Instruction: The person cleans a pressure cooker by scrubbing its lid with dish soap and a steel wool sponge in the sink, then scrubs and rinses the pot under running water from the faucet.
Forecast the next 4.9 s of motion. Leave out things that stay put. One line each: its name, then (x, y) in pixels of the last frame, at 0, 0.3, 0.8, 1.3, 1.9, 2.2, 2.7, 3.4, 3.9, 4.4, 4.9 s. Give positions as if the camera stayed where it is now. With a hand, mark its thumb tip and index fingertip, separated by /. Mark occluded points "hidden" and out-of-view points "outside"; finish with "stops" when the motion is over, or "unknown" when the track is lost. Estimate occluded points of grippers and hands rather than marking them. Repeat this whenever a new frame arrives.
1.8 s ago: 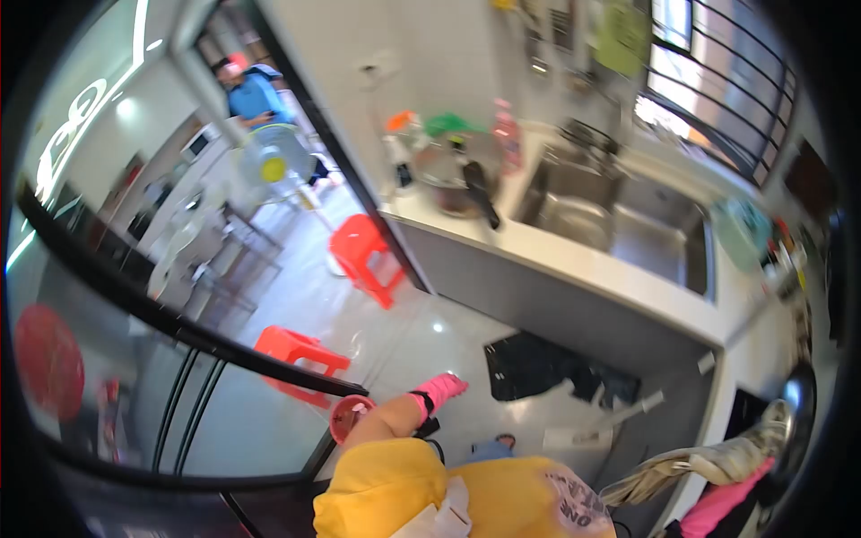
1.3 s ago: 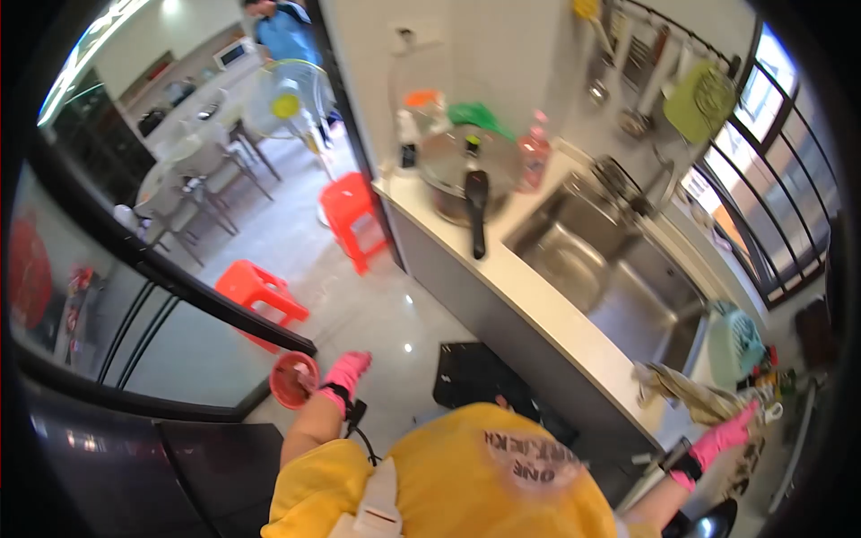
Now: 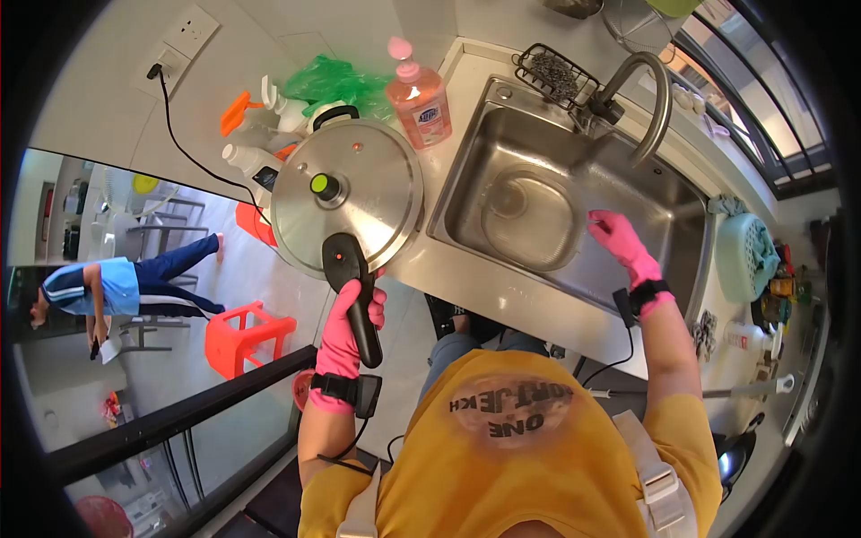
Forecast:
steel pressure cooker with black handle: (346, 199) (352, 203) (409, 223) (496, 215) (555, 200) (560, 200) (563, 199) (549, 210) (565, 173) (566, 183) (561, 191)
clear glass plate: (530, 218) (531, 222) (554, 232) (615, 259) (622, 261) (630, 260) (639, 241) stops
left hand: (350, 281)/(378, 272) (400, 301)/(391, 301) (445, 349)/(440, 348) (509, 340)/(498, 318) (568, 252)/(560, 256) (555, 254)/(546, 247) (507, 244)/(509, 229) (514, 241)/(507, 224) (514, 241)/(507, 223) (515, 245)/(508, 230) (511, 253)/(517, 244)
right hand: (590, 232)/(592, 216) (571, 228)/(579, 217) (598, 237)/(598, 227) (652, 275)/(656, 268) (663, 273)/(665, 262) (673, 258)/(681, 250) (528, 111)/(501, 111) (385, 53)/(418, 59) (391, 40)/(406, 56) (391, 40)/(398, 65) (505, 112)/(508, 139)

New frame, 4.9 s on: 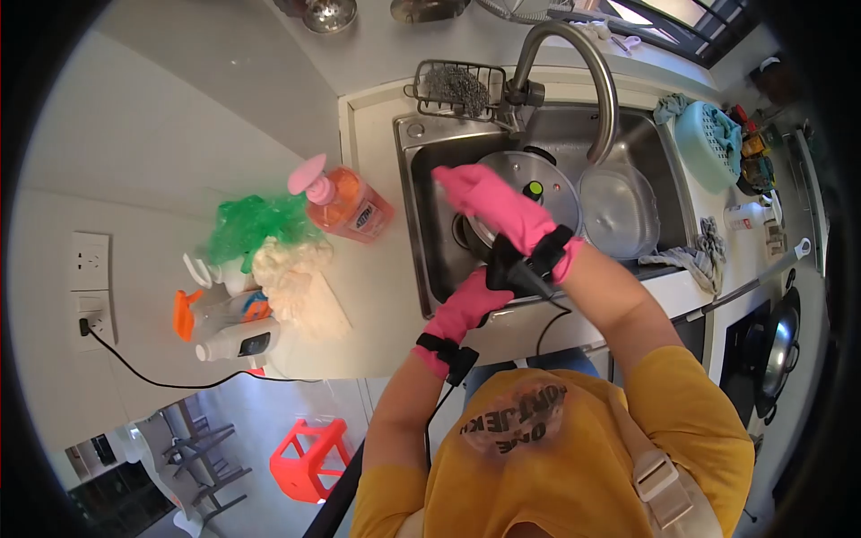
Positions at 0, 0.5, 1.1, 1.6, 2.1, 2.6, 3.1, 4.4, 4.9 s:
steel pressure cooker with black handle: (522, 202) (517, 203) (514, 208) (503, 215) (504, 207) (504, 211) (513, 215) stops
steel wool scrubber: (455, 87) (455, 87) (455, 87) (452, 125) (452, 206) (473, 210) (540, 229) (548, 220) (549, 212)
left hand: (512, 297)/(511, 280) (507, 297)/(498, 274) (514, 293)/(504, 276) (503, 288)/(467, 258) (501, 287)/(473, 261) (504, 290)/(475, 258) (503, 293)/(482, 259) (506, 289)/(482, 260) (505, 290)/(488, 263)
right hand: (437, 174)/(454, 199) (529, 259)/(527, 214) (473, 124)/(465, 106) (472, 131)/(452, 124) (462, 225)/(460, 216) (486, 225)/(466, 210) (541, 233)/(537, 218) (558, 235)/(547, 222) (548, 222)/(547, 214)

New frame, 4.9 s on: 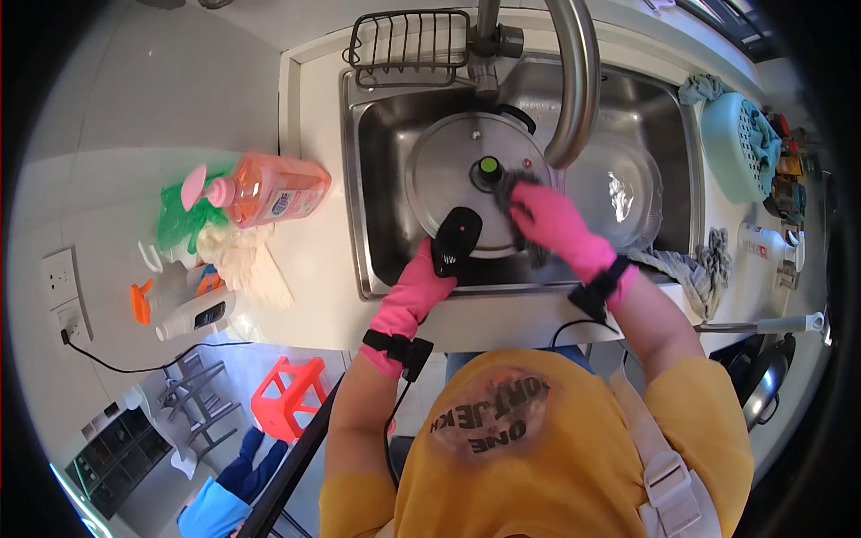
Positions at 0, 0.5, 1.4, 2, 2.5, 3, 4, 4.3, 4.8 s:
steel pressure cooker with black handle: (478, 183) (480, 181) (473, 182) (474, 184) (462, 186) (463, 185) (453, 186) (453, 196) (468, 198)
steel wool scrubber: (518, 192) (505, 221) (491, 139) (500, 123) (408, 136) (488, 117) (393, 225) (404, 132) (400, 177)
left hand: (452, 278)/(439, 243) (455, 279)/(442, 244) (437, 271)/(430, 237) (439, 279)/(415, 231) (437, 277)/(414, 234) (433, 275)/(419, 239) (431, 275)/(422, 253) (432, 277)/(425, 256) (442, 276)/(433, 252)
right hand: (512, 207)/(513, 195) (496, 248)/(496, 240) (478, 153)/(467, 146) (525, 125)/(512, 113) (434, 141)/(419, 134) (494, 130)/(490, 111) (409, 225)/(407, 213) (408, 142)/(412, 132) (424, 180)/(423, 177)

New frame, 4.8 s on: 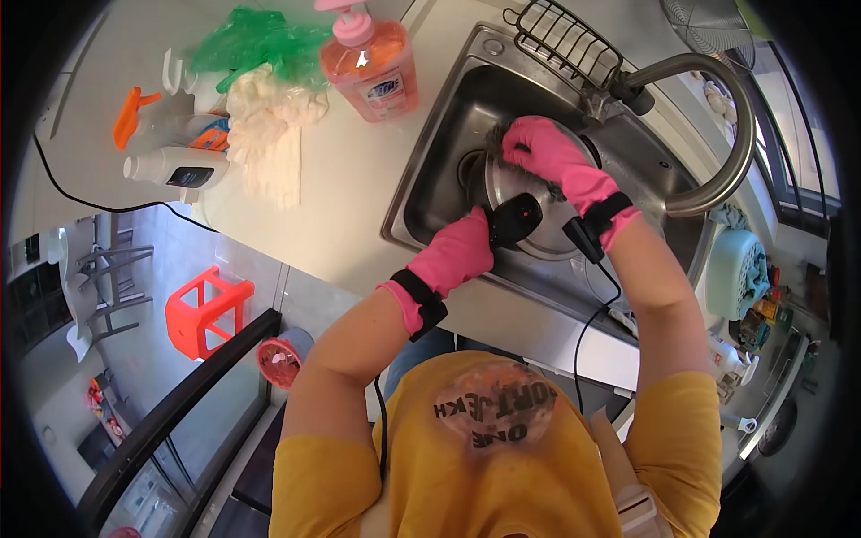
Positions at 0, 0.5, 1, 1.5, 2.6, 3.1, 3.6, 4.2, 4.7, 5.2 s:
steel pressure cooker with black handle: (538, 195) (539, 188) (537, 191) (553, 191) (555, 193) (557, 204) (559, 208) (545, 205) (535, 197) (529, 198)
steel wool scrubber: (498, 141) (474, 183) (569, 135) (534, 252) (604, 234) (586, 123) (609, 137) (558, 212) (550, 210) (567, 200)
left hand: (478, 252)/(475, 225) (479, 257)/(479, 232) (482, 254)/(480, 231) (501, 269)/(495, 227) (505, 275)/(502, 244) (520, 276)/(512, 273) (522, 279)/(515, 277) (501, 282)/(504, 271) (497, 278)/(501, 268) (484, 278)/(490, 264)
right hand: (510, 157)/(510, 154) (493, 211)/(490, 209) (573, 141)/(572, 129) (543, 272)/(535, 257) (616, 212)/(621, 204) (589, 129)/(588, 97) (610, 146)/(609, 115) (578, 202)/(575, 184) (534, 239)/(556, 210) (552, 218)/(576, 194)

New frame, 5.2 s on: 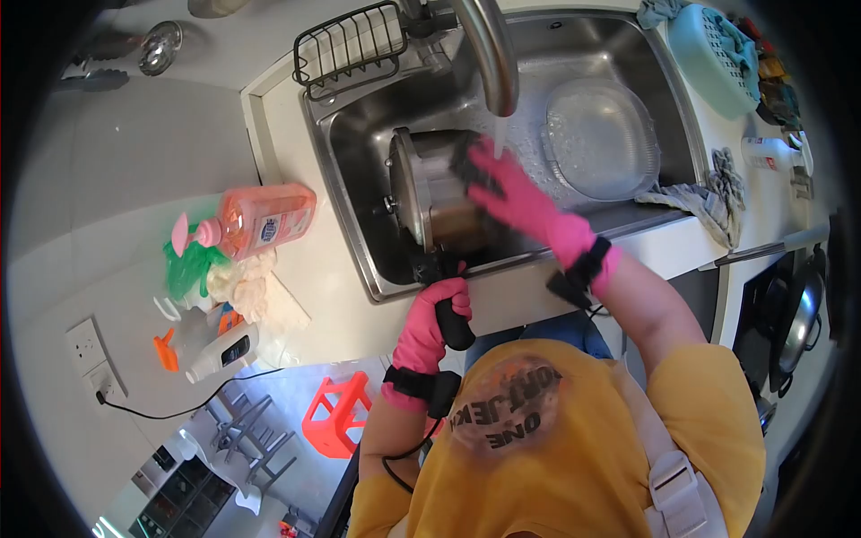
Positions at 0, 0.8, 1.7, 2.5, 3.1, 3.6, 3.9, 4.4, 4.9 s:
steel pressure cooker with black handle: (444, 188) (446, 180) (485, 161) (468, 193) (464, 182) (420, 203) (416, 202) (461, 183) (479, 174)
steel wool scrubber: (470, 163) (476, 135) (476, 195) (484, 168) (550, 155) (516, 163) (527, 166) hidden hidden
left hand: (454, 285)/(460, 265) (479, 261)/(478, 254) (512, 217)/(517, 224) (516, 296)/(477, 247) (559, 266)/(506, 237) (510, 256)/(479, 228) (503, 221)/(500, 215) (578, 234)/(505, 215) (545, 231)/(502, 189)
right hand: (467, 192)/(475, 148) (482, 149)/(489, 128) (502, 202)/(483, 180) (442, 169)/(422, 141) (554, 167)/(552, 140) (518, 162)/(514, 136) (534, 167)/(524, 139) (573, 218)/(562, 192) (574, 223)/(554, 227)

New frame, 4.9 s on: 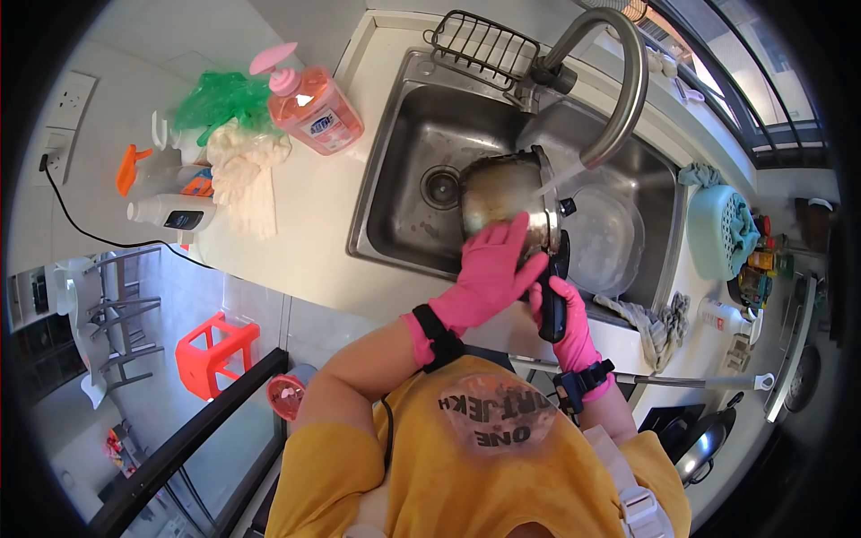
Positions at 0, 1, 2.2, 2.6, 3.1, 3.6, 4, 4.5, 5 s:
steel pressure cooker with black handle: (511, 202) (506, 192) (544, 187) (557, 184) (570, 183) (514, 192) (512, 203) (527, 199) (541, 198)
left hand: (544, 268)/(525, 222) (526, 223)/(525, 188) (515, 186)/(528, 213) (553, 157)/(556, 169) (550, 159)/(556, 180) (448, 248)/(448, 236) (445, 281)/(439, 259) (454, 261)/(445, 244) (536, 266)/(546, 276)
right hand: (556, 281)/(536, 277) (533, 275)/(518, 275) (515, 200)/(501, 195) (582, 178)/(560, 165) (554, 189)/(561, 161) (534, 212)/(549, 186) (537, 233)/(553, 209) (563, 234)/(574, 216) (553, 283)/(545, 262)

